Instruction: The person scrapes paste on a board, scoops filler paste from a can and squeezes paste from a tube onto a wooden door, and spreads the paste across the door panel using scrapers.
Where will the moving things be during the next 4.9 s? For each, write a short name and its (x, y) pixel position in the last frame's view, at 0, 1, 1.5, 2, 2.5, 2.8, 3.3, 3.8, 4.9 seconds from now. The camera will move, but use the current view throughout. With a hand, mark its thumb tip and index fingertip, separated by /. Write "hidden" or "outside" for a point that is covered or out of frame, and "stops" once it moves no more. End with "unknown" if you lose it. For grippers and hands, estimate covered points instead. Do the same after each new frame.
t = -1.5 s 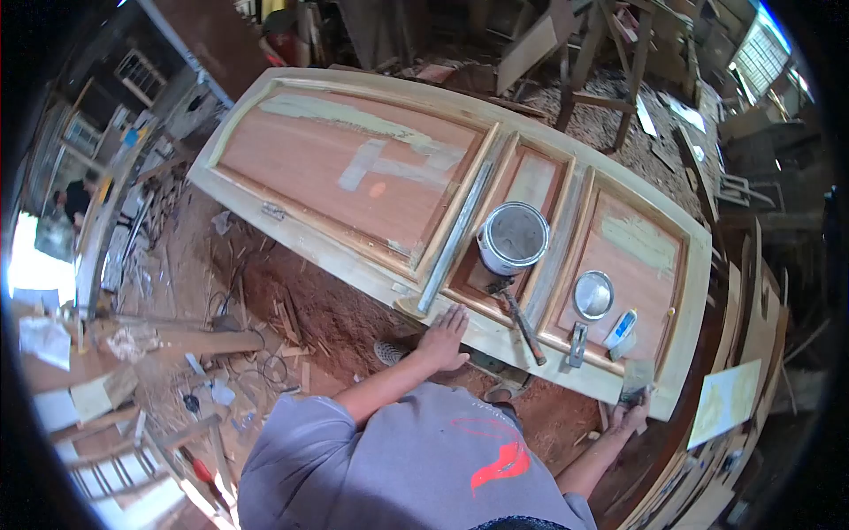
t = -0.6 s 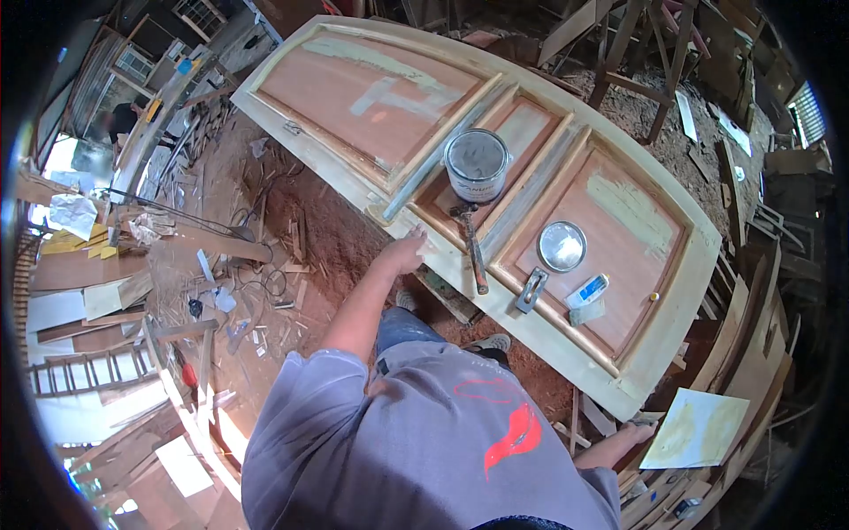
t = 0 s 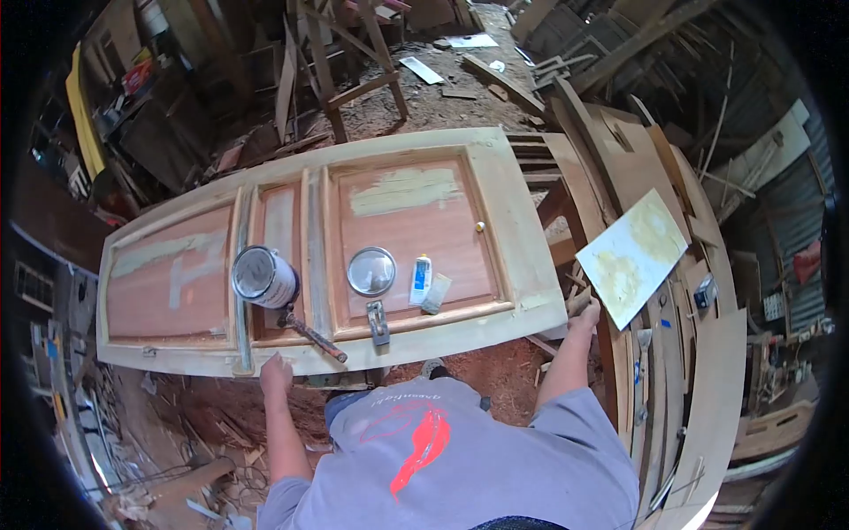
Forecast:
white board with yellow paste stains: (633, 256) (597, 163) (295, 166) (367, 179) (497, 199) (571, 222) (595, 317) (602, 383) (539, 370)
wide scraper with green grip: (578, 302) (572, 342) (477, 340) (428, 326) (414, 399) (507, 445) (592, 432) (610, 449) (661, 395)
left hand: (288, 364)/(279, 354) (371, 327)/(363, 326) (276, 262)/(288, 244) (335, 289)/(347, 272) (407, 323)/(431, 309) (455, 373)/(479, 352) (482, 420)/(504, 404) (464, 447)/(478, 433) (423, 394)/(438, 381)
right hand: (591, 294)/(586, 292) (586, 295)/(582, 293) (490, 315)/(478, 311) (430, 337)/(451, 319) (415, 415)/(431, 393) (501, 445)/(525, 431) (572, 437)/(581, 430) (598, 459)/(627, 447) (638, 400)/(660, 380)

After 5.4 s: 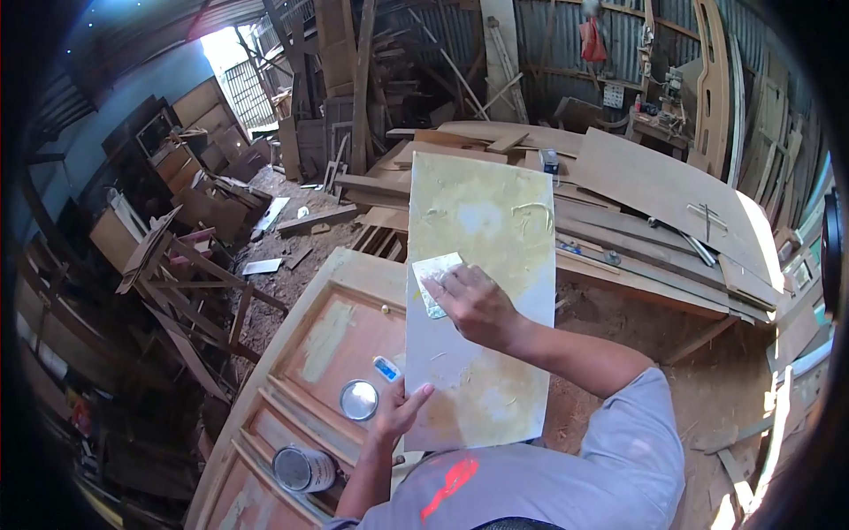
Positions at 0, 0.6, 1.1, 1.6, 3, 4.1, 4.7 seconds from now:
white board with yellow paste stains: (480, 299) (477, 312) (482, 317) (481, 316) (377, 296) (340, 325) (348, 342)
wide scraper with green grip: (438, 280) (456, 237) (466, 237) (467, 227) (424, 345) (417, 391) (416, 361)
left hand: (430, 388)/(428, 371) (430, 391)/(428, 370) (433, 394)/(432, 378) (433, 399)/(433, 385) (352, 370)/(359, 359) (335, 384)/(337, 376) (335, 436)/(334, 422)
right hand: (456, 275)/(440, 261) (466, 254)/(464, 246) (485, 234)/(481, 221) (478, 247)/(472, 237) (442, 353)/(423, 342) (426, 392)/(413, 394) (410, 349)/(402, 350)

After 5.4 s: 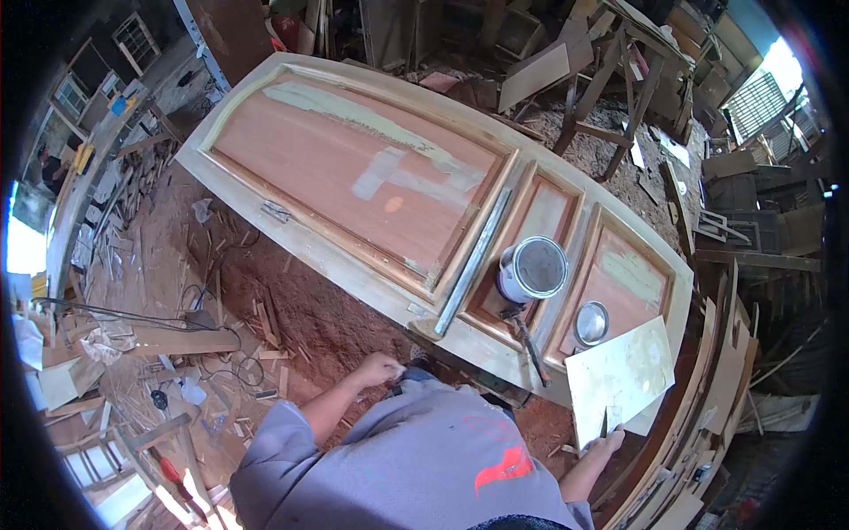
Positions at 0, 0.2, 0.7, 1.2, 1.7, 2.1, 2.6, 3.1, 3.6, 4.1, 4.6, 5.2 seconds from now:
wide scraper with green grip: (612, 420) (612, 415) (619, 412) (596, 376) (538, 380) (548, 371) (557, 351) (572, 317) (567, 261) (500, 203) (439, 178) (438, 181)
open metal can of filler: (532, 270) (532, 270) (532, 270) (532, 270) (534, 269) (536, 269) (520, 276) (531, 264) (525, 269) (445, 209) (397, 195) (402, 200)
left hand: (408, 370)/(403, 372) (380, 385)/(374, 393) (364, 380)/(365, 375) (457, 322)/(455, 309) (514, 270)/(507, 259) (520, 266)/(512, 261) (498, 286)/(491, 280) (514, 268)/(506, 244) (503, 275)/(499, 246) (408, 203)/(415, 176) (310, 149)/(313, 145) (274, 120)/(263, 108)
right hand: (622, 422)/(613, 417) (618, 420)/(610, 417) (628, 416)/(622, 413) (597, 385)/(601, 378) (539, 388)/(542, 383) (549, 379)/(546, 375) (560, 360)/(556, 358) (577, 329)/(575, 322) (567, 266)/(557, 258) (493, 211)/(490, 204) (437, 187)/(424, 182) (437, 200)/(434, 199)

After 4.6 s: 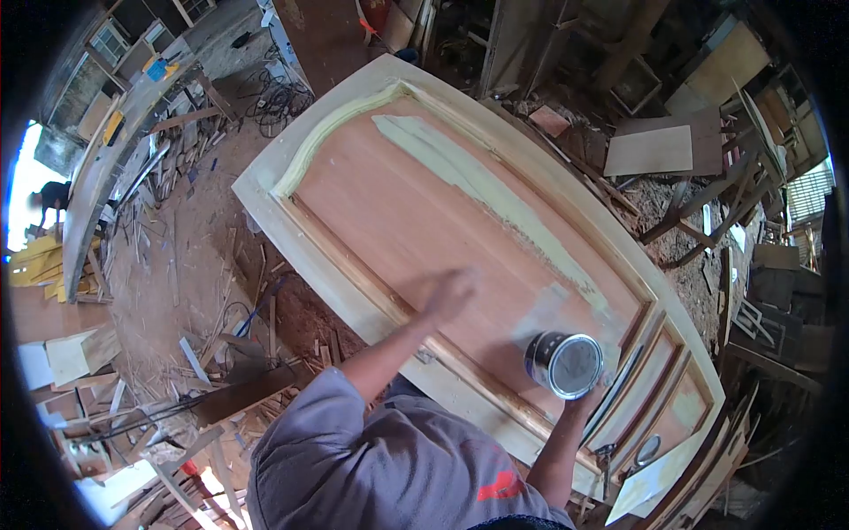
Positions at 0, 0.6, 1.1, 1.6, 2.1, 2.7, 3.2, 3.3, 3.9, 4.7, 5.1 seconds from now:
wide scraper with green grip: (609, 360) (607, 363) (606, 364) (638, 362) (571, 360) (562, 368) (572, 359) (573, 359) (638, 359) (441, 195) (461, 180)
left hand: (480, 289)/(477, 275) (406, 195)/(385, 166) (485, 329)/(491, 320) (507, 382)/(520, 354) (555, 389)/(570, 330) (549, 386)/(566, 330) (547, 381)/(567, 326) (546, 380)/(566, 325) (442, 250)/(419, 206) (380, 205)/(367, 182) (379, 207)/(367, 181)
right hand: (605, 371)/(592, 356) (597, 376)/(591, 366) (603, 371)/(600, 364) (633, 377)/(635, 372) (582, 357)/(581, 355) (568, 366)/(567, 366) (576, 367)/(577, 360) (582, 370)/(582, 367) (650, 372)/(648, 365) (458, 211)/(453, 198) (469, 195)/(473, 183)

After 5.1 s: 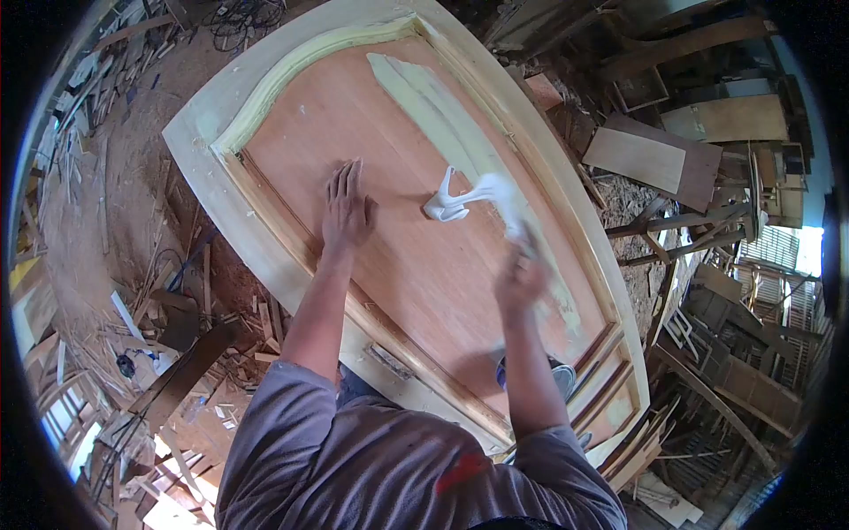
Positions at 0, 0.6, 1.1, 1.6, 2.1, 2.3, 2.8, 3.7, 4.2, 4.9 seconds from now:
wide scraper with green grip: (508, 212) (500, 221) (489, 229) (482, 238) (480, 248) (479, 261) (471, 329) (571, 451) (569, 472) (562, 500)
left hand: (367, 197)/(357, 158) (368, 202)/(360, 163) (367, 203)/(360, 164) (370, 201)/(365, 160) (371, 206)/(364, 165) (370, 202)/(365, 162) (371, 203)/(366, 166) (377, 193)/(370, 165) (548, 410)/(548, 402) (543, 498)/(544, 493)
right hand: (516, 238)/(523, 221) (501, 242)/(506, 225) (496, 250)/(498, 230) (489, 266)/(491, 240) (482, 279)/(483, 253) (479, 287)/(476, 265) (476, 355)/(474, 343) (577, 466)/(572, 452) (568, 483)/(569, 473) (554, 508)/(558, 504)

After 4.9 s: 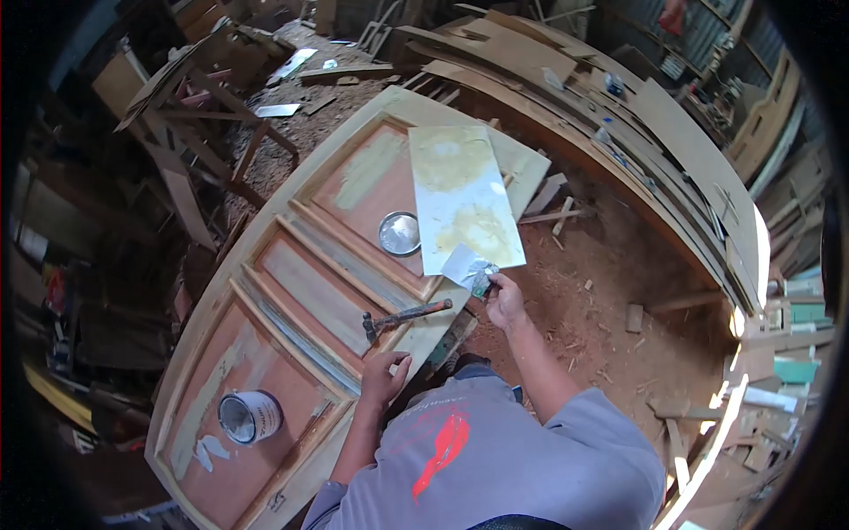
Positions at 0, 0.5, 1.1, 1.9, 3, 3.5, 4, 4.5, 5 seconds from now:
white board with yellow paste stains: (463, 199) (463, 199) (492, 158) stops
wide scraper with green grip: (468, 269) (492, 249) (560, 154) (556, 197) (512, 235) (522, 201) (446, 243) (317, 453) (263, 463)
white and blue tube with yellow cap: hidden hidden (439, 206) (439, 206) (439, 206) (442, 205) (409, 322) (388, 505) outside
small flat scraper blade: hidden hidden (470, 195) (462, 199) (418, 277) stops
left hand: (408, 361)/(405, 356) (424, 352)/(420, 348) (496, 284)/(490, 283) (469, 212)/(454, 209) (416, 281)/(403, 281) (458, 210)/(439, 211) (421, 333)/(416, 333) (399, 512)/(399, 514) outside
right hand: (490, 276)/(480, 272) (510, 253)/(503, 248) (576, 161)/(569, 156) (574, 197)/(566, 191) (534, 234)/(520, 227) (544, 199)/(532, 194) (471, 237)/(456, 239) (322, 447)/(317, 447) (261, 458)/(262, 456)

